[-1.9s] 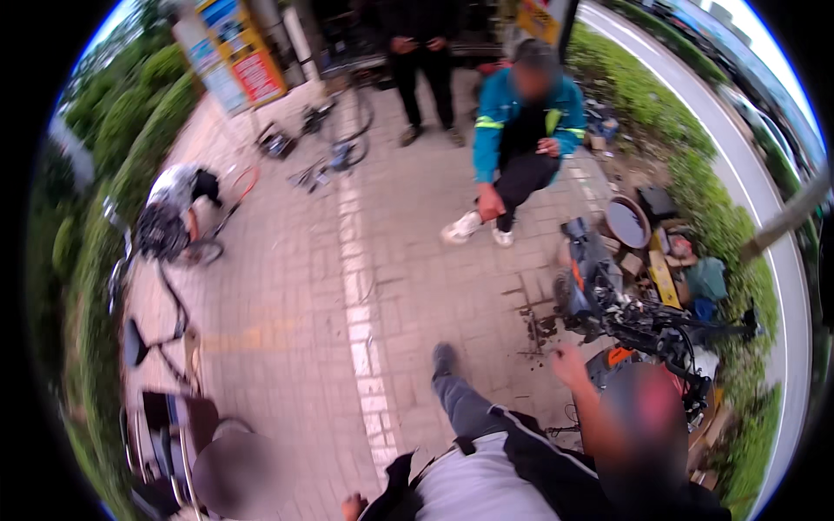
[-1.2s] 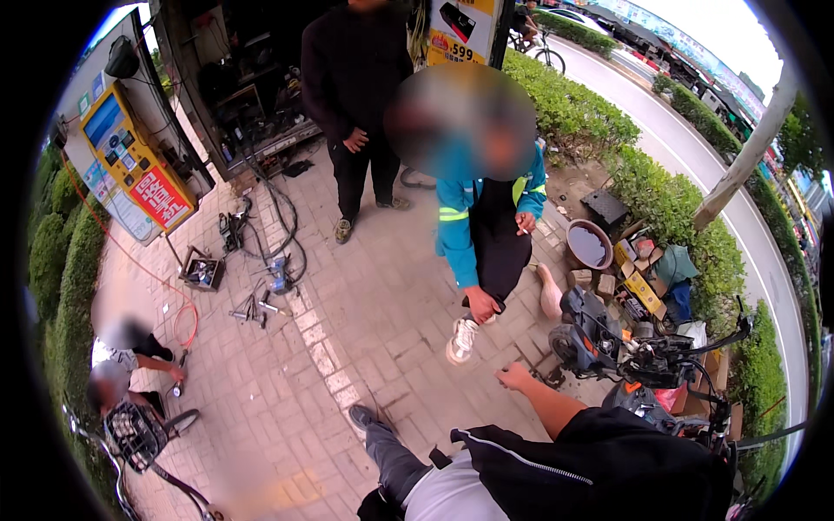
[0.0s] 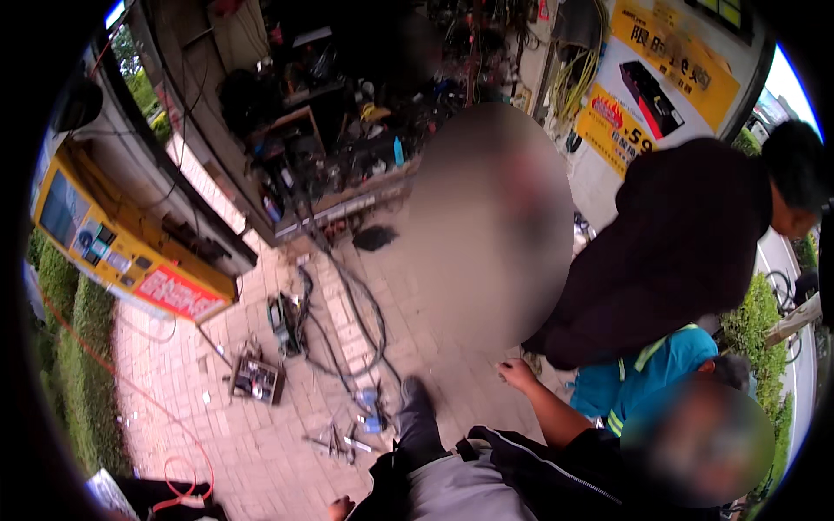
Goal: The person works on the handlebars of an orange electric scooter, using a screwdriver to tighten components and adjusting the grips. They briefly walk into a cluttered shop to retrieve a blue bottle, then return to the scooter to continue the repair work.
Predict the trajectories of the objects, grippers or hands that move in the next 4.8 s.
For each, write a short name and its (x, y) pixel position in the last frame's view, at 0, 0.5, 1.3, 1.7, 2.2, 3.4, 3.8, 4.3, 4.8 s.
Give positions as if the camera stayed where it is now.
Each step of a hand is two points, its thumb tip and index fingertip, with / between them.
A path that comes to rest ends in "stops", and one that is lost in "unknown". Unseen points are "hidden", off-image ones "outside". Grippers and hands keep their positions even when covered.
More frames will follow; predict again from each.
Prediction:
blue plastic bottle: hidden (440, 86) (440, 86) (440, 86) (441, 95) (404, 64) (391, 54) (392, 114) (397, 204)
left hand: (343, 494)/(343, 495) (311, 310)/(313, 314) (356, 224)/(358, 231) (359, 229)/(360, 241) (393, 190)/(393, 201) (392, 116)/(377, 106) (390, 84)/(374, 75) (367, 112)/(350, 118) (407, 188)/(406, 209)
right hand: (496, 366)/(501, 373) (513, 308)/(515, 318) (468, 150)/(473, 158) (438, 115)/(443, 117) (445, 91)/(452, 98) (403, 67)/(414, 71) (388, 54)/(400, 60) (496, 5)/(501, 9) (426, 15)/(421, 12)

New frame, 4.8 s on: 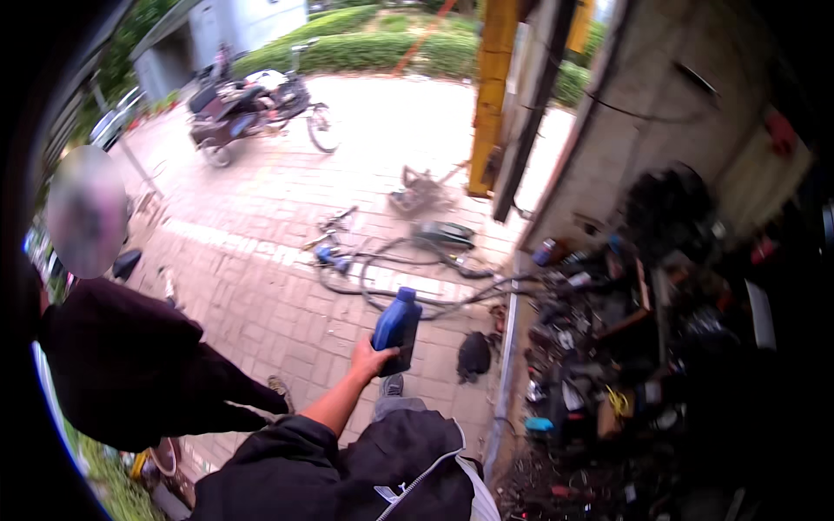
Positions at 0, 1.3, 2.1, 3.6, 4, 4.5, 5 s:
blue plastic bottle: (396, 331) (205, 199) (147, 203) (112, 316) (115, 319) stops
green-handled screwdriver: hidden (214, 172) (156, 188) hidden hidden hidden hidden
left hand: (400, 348)/(385, 337) (205, 206)/(198, 214) (150, 207)/(147, 217) (158, 258)/(167, 259) (155, 257)/(163, 259) (152, 260)/(161, 263) (151, 262)/(160, 266)
right hand: (721, 517)/(732, 507) (212, 183)/(210, 185) (147, 191)/(143, 192) (112, 315)/(113, 314) stops

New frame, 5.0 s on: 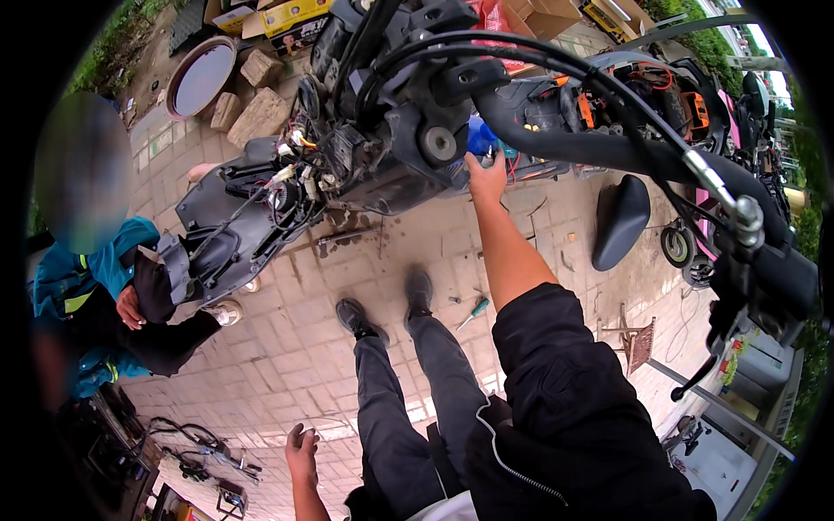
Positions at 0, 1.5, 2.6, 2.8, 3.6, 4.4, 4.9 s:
blue plastic bottle: (480, 137) (495, 123) stops

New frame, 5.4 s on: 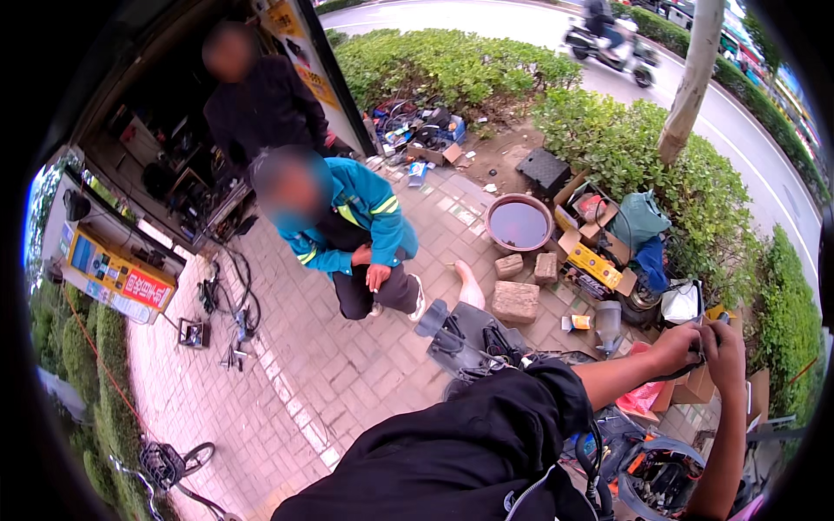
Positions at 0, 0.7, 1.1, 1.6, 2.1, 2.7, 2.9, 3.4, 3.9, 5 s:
left hand: (698, 360)/(700, 347) (695, 358)/(696, 345) (694, 357)/(696, 346) (695, 357)/(696, 343) (686, 347)/(691, 331) (685, 356)/(688, 325) (688, 357)/(692, 326) (686, 364)/(692, 342) (690, 358)/(694, 334) (680, 319)/(679, 316)
right hand: (708, 341)/(709, 332) (706, 335)/(707, 329) (708, 335)/(708, 327) (708, 342)/(707, 330) (699, 337)/(704, 321) (707, 322)/(712, 311) (704, 326)/(708, 314) (726, 304)/(722, 317) (724, 299)/(720, 317) (685, 308)/(689, 296)

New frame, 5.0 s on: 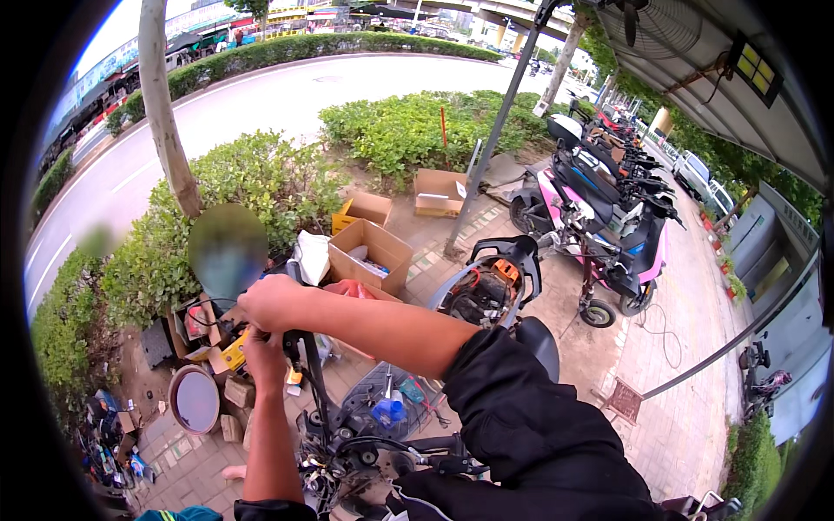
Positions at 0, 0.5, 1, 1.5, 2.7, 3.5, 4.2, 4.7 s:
green-handled screwdriver: hidden hidden hidden hidden hidden (261, 303) (286, 315) (280, 329)
left hand: (280, 323)/(279, 322) (298, 316)/(298, 312) (305, 296)/(299, 290) (305, 303)/(298, 301) (300, 313)/(293, 310) (289, 317)/(287, 317) (283, 315)/(281, 315) (288, 320)/(287, 310)
right hand: (263, 325)/(257, 312) (281, 311)/(272, 300) (281, 299)/(274, 292) (278, 299)/(277, 294) (274, 309)/(273, 299) (267, 309)/(252, 298) (288, 326)/(271, 310) (277, 337)/(273, 330)

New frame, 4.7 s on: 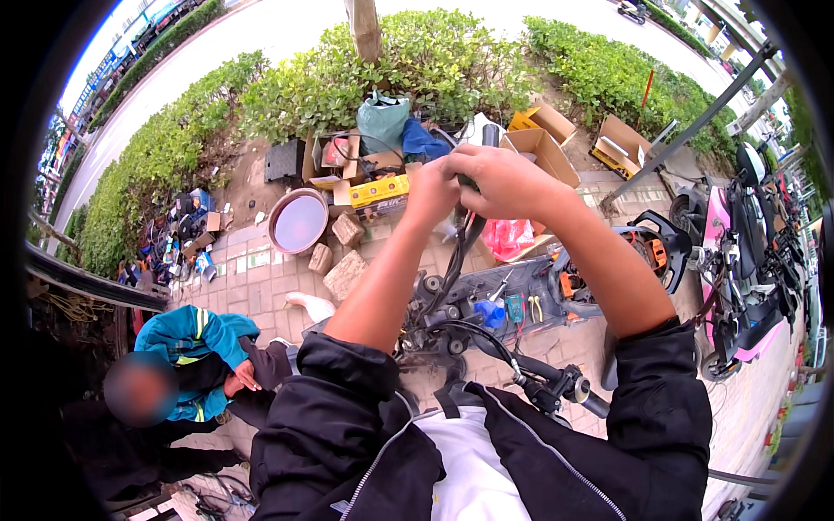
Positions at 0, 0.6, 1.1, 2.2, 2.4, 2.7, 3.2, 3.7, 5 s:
green-handled screwdriver: (465, 180) (466, 177) (467, 175) hidden hidden hidden (491, 170) (477, 168) (472, 168)
left hand: (463, 178)/(465, 169) (465, 177)/(468, 175) (465, 195)/(466, 184) (450, 213)/(453, 185) (447, 213)/(454, 180) (446, 215)/(456, 177) (446, 212)/(457, 175) (452, 212)/(455, 186) (454, 211)/(464, 184)
right hand: (458, 186)/(455, 178) (458, 183)/(458, 173) (465, 183)/(458, 170) (457, 208)/(463, 188) (457, 208)/(464, 188) (458, 209)/(466, 189) (473, 185)/(475, 161) (468, 181)/(466, 153) (467, 184)/(464, 152)

